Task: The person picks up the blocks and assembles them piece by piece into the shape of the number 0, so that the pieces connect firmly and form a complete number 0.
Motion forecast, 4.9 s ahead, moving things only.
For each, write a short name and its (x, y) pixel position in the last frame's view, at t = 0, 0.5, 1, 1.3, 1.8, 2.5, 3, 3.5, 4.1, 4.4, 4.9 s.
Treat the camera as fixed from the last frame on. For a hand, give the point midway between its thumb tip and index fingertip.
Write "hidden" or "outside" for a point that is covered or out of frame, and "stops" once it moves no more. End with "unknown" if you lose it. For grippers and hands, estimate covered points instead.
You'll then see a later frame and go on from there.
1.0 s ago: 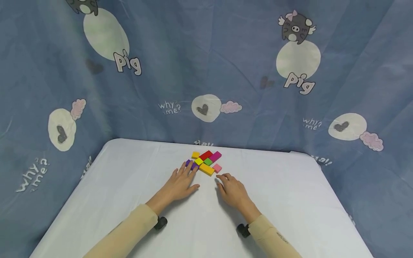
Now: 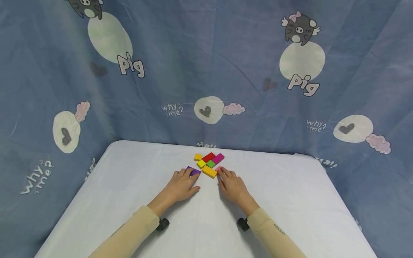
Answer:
purple rectangular block: (193, 171) (193, 174) (195, 180) (197, 185) (199, 195) (201, 201) (202, 205) (203, 206) (204, 209) stops
pink square block: (219, 171) (220, 172) (220, 173) (220, 173) (219, 174) (220, 178) (220, 180) (220, 182) (219, 187) (218, 188) (217, 190)
left hand: (194, 180) (191, 179) (190, 181) (190, 184) (191, 194) (194, 200) (195, 203) (195, 203) (195, 206) stops
right hand: (212, 175) (213, 174) (214, 173) (214, 174) (213, 174) (212, 176) (213, 178) (213, 180) (212, 184) (212, 185) (211, 187)

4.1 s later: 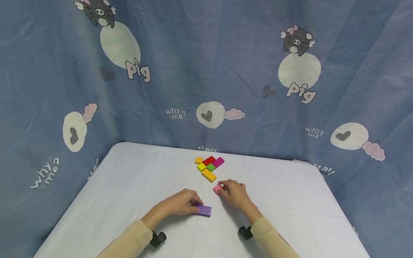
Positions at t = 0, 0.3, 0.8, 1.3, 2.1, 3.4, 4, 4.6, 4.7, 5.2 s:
pink square block: (218, 189) (217, 191) (217, 193) (215, 196) (214, 199) (212, 203) stops
left hand: (195, 208) (196, 207) (196, 209) (197, 209) (197, 210) (197, 210) (197, 210) (197, 204) (195, 200) (191, 197)
right hand: (212, 186) (212, 188) (211, 189) (209, 192) (208, 195) (206, 200) (205, 200) (206, 198) (207, 201) (201, 216)

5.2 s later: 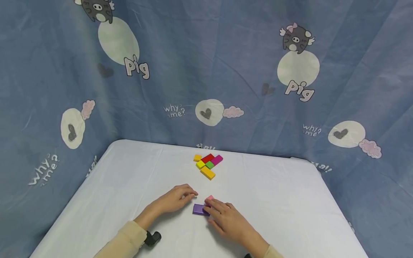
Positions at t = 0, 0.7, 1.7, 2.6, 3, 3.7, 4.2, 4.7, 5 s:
left hand: (190, 194) (190, 186) (189, 174) stops

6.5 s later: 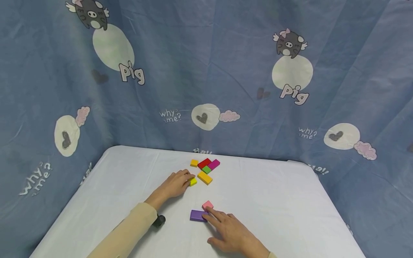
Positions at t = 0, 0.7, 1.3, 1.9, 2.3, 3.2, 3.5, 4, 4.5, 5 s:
bright yellow square block: (192, 182) (193, 184) (190, 187) (191, 189) (192, 192) (191, 195) (191, 197) (192, 199) stops
left hand: (187, 180) (187, 181) (186, 184) (187, 186) (188, 188) (187, 193) (187, 194) (188, 196) (189, 199) (189, 200)

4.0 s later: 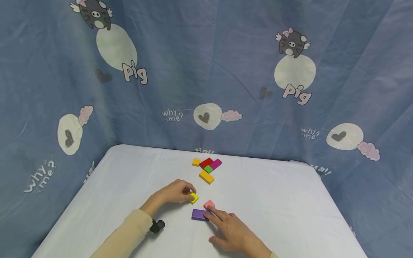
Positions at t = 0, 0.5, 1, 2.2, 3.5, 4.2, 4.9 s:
left hand: (190, 196) (190, 198) (190, 199) (191, 201) (194, 186) (195, 183) (191, 183)

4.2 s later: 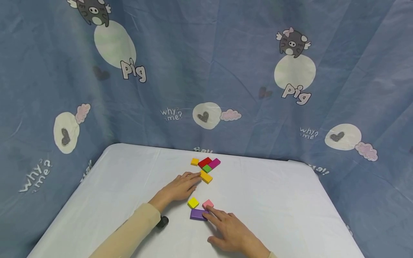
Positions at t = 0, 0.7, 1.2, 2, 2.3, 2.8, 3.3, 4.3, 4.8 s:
orange-yellow rectangular block: (205, 176) (203, 178) (202, 179) (200, 181) (199, 182) (197, 184) (196, 184) (194, 187) (194, 188)

